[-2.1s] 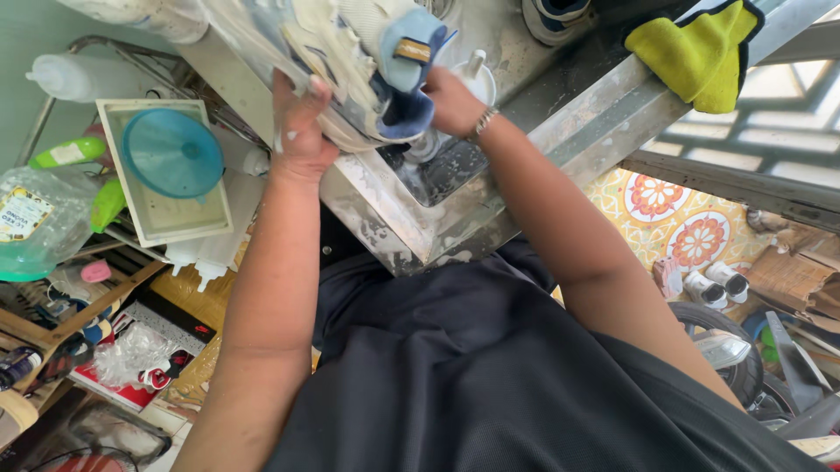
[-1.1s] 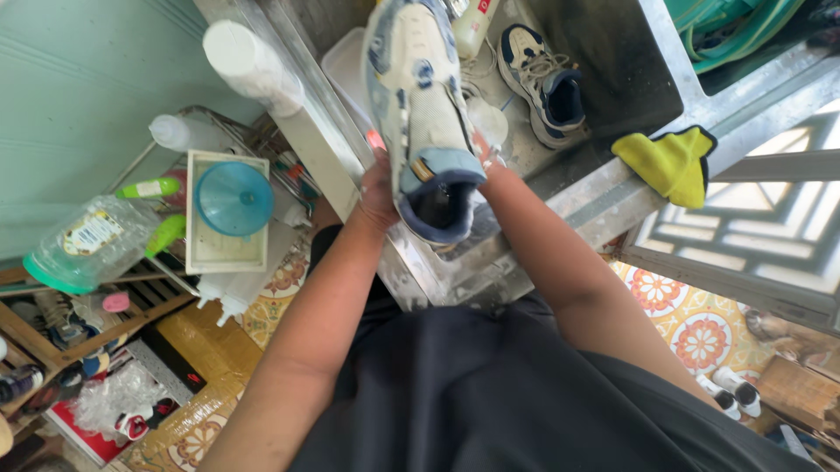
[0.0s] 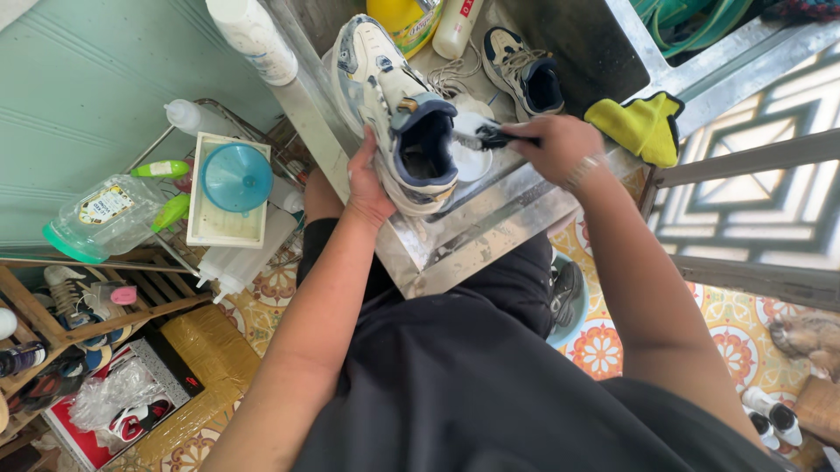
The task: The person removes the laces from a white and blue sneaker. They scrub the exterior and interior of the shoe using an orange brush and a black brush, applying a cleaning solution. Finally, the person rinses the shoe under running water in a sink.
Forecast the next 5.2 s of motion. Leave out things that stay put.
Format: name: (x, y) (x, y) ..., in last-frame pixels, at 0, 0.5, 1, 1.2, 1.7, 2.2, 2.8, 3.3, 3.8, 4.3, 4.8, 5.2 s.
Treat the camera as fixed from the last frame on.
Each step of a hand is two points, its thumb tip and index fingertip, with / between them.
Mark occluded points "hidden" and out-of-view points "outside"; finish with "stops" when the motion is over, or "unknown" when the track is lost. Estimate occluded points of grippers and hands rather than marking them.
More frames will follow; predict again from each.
white and light blue sneaker: (391, 111) (478, 29) (419, 67) (452, 82) (466, 96) (462, 101) (472, 113) (478, 128) (477, 127) (473, 116) (471, 109) (473, 120)
black brush with white bristles: (491, 136) (528, 128) (527, 138) (507, 135) (496, 134) (483, 145) (504, 150) (502, 173) (493, 172) (499, 152) (477, 147) (499, 129)
left hand: (368, 128)/(402, 116) (449, 94)/(434, 4) (412, 74)/(413, 60) (426, 80)/(448, 76) (421, 69)/(460, 77) (429, 72)/(459, 75) (454, 83)/(474, 90) (469, 98)/(481, 108) (456, 77)/(479, 92) (432, 67)/(466, 73) (428, 58)/(471, 62) (451, 82)/(475, 101)
right hand: (518, 148)/(507, 128) (546, 152)/(544, 131) (548, 173)/(549, 150) (526, 164)/(525, 146) (501, 135)/(511, 155) (478, 149)/(482, 142) (506, 165)/(509, 163) (525, 190)/(520, 183) (494, 178)/(495, 172) (504, 154)/(503, 154) (480, 165)/(483, 154) (503, 128)/(500, 114)

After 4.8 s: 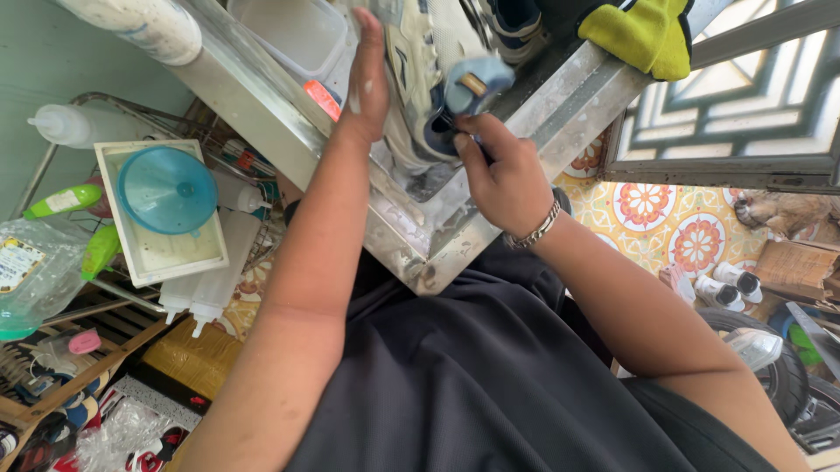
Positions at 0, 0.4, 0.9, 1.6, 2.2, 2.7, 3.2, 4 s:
white and light blue sneaker: (433, 72) (438, 85) (418, 75) (449, 220) (452, 240) (448, 247) (449, 256) (451, 255)
black brush with white bristles: (459, 127) (476, 95) (455, 122) (486, 219) (468, 239) (461, 243) (442, 249) (444, 248)
left hand: (369, 22)/(417, 11) (405, 47)/(432, 57) (383, 27)/(425, 35) (467, 164)/(447, 155) (418, 286)/(408, 217) (413, 281)/(418, 219) (415, 289)/(422, 228) (416, 287)/(421, 228)
right hand: (467, 148)/(468, 135) (480, 93)/(473, 77) (466, 149)/(462, 133) (555, 219)/(508, 200) (527, 247)/(481, 234) (531, 258)/(475, 234) (519, 274)/(462, 248) (526, 280)/(463, 251)

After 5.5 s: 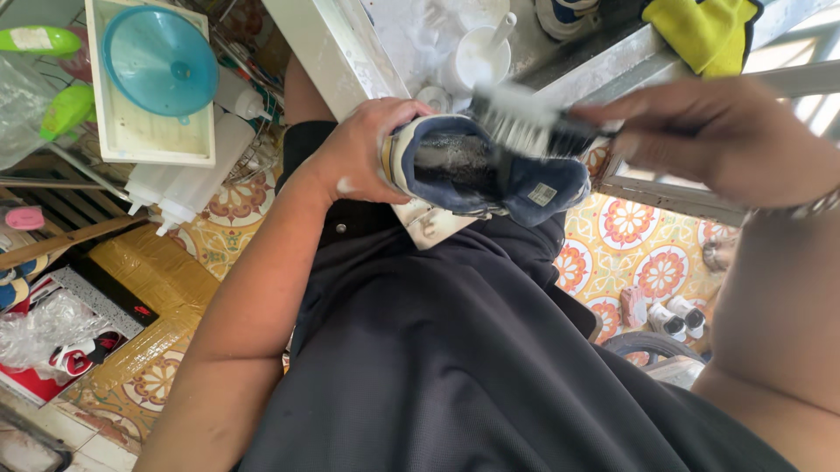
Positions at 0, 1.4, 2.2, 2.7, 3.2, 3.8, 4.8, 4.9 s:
black brush with white bristles: (538, 127) (494, 183) (491, 189) (447, 179) (464, 191) (448, 168) (471, 169) (439, 161)
left hand: (414, 196)/(434, 126) (417, 211)/(438, 138) (424, 213)/(439, 142) (433, 218)/(444, 139) (431, 216)/(443, 136) stops
right hand: (630, 155)/(591, 122) (560, 231)/(505, 182) (524, 217)/(507, 195) (484, 208)/(467, 186) (500, 224)/(477, 195) (495, 198)/(456, 166) (538, 205)/(491, 172) (480, 199)/(446, 169)

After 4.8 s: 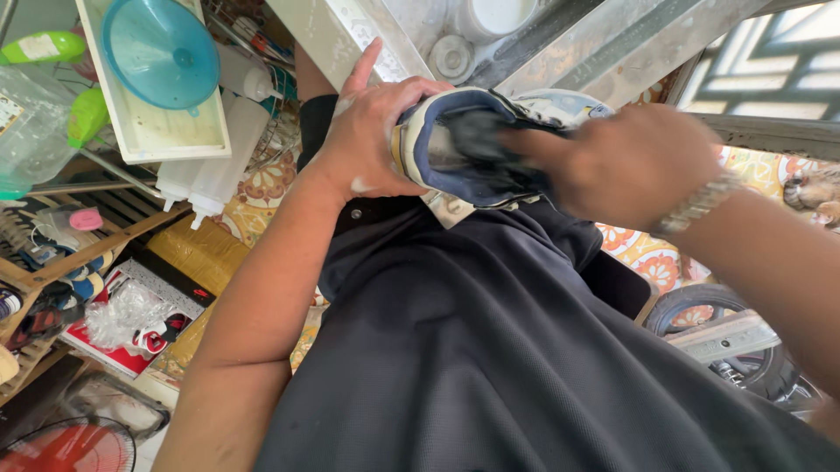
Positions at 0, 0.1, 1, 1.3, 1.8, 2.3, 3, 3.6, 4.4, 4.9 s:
white and light blue sneaker: (488, 142) (484, 132) (493, 143) (492, 144) (503, 134) (482, 80) outside outside outside outside
black brush with white bristles: (488, 139) (451, 134) (506, 141) (481, 152) (539, 135) (571, 46) outside outside outside (592, 13)
left hand: (442, 189)/(446, 98) (445, 190)/(447, 100) (443, 190)/(443, 101) (441, 193)/(441, 102) (443, 186)/(433, 100) (461, 176)/(411, 92) outside outside outside outside
right hand: (569, 174)/(512, 139) (500, 173)/(460, 143) (554, 168)/(529, 139) (532, 188)/(505, 154) (590, 179)/(561, 135) (494, 128)/(526, 104) outside outside outside (602, 5)/outside

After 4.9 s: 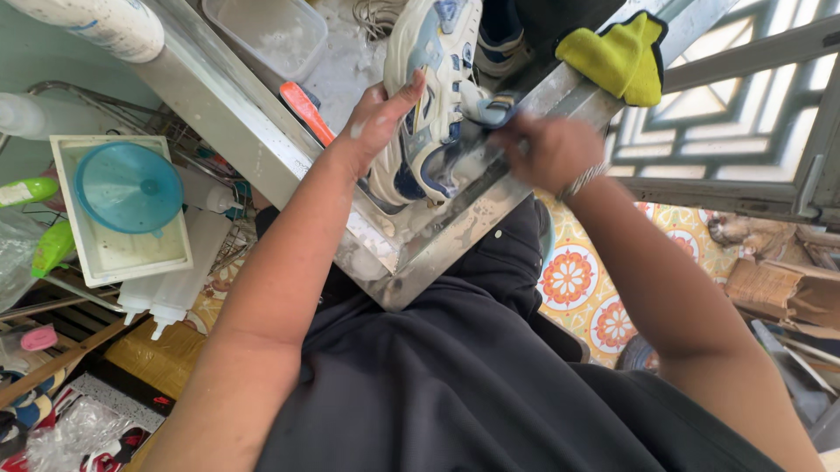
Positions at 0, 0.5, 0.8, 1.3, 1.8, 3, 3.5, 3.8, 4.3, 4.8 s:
black brush with white bristles: (486, 144) (453, 165) (450, 166) (458, 149) (486, 119) (432, 191) (454, 155) (457, 156) (444, 160) (492, 114)
left hand: (421, 77)/(430, 84) (423, 71)/(432, 80) (421, 71)/(435, 82) (423, 70)/(431, 80) (423, 85)/(431, 91) (419, 91)/(416, 68) (420, 86)/(421, 73) stops
right hand: (491, 139)/(501, 129) (465, 187)/(466, 170) (466, 192)/(465, 173) (468, 159)/(472, 144) (486, 123)/(504, 120) (441, 189)/(438, 175) (482, 184)/(466, 157) (479, 179)/(472, 152) (471, 172)/(459, 156) (502, 132)/(517, 118)

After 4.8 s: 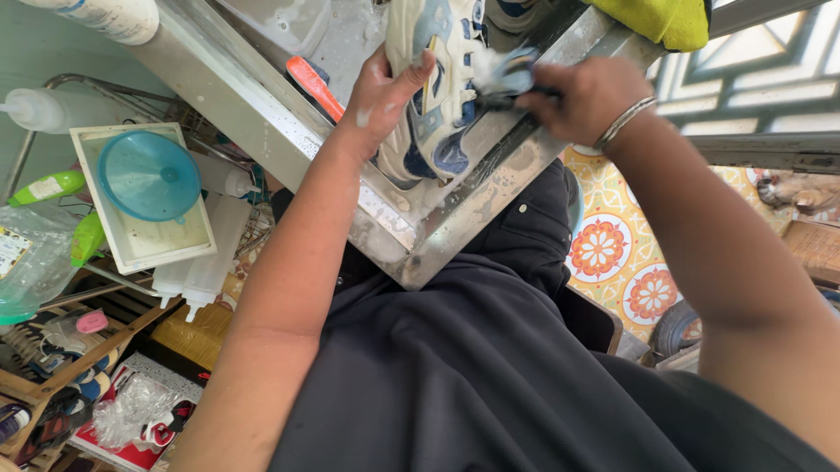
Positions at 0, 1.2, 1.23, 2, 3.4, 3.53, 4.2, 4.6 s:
white and light blue sneaker: (436, 81) (433, 77) (434, 79) (431, 84) (343, 12) outside outside outside
black brush with white bristles: (509, 81) (453, 106) (449, 120) (447, 176) outside hidden hidden hidden
left hand: (428, 58)/(431, 43) (424, 62)/(421, 39) (424, 62)/(422, 39) (418, 61)/(416, 38) outside outside outside unknown
right hand: (521, 101)/(537, 84) (468, 116)/(458, 128) (466, 124)/(456, 133) (463, 186)/(455, 168) (468, 18)/outside outside outside outside

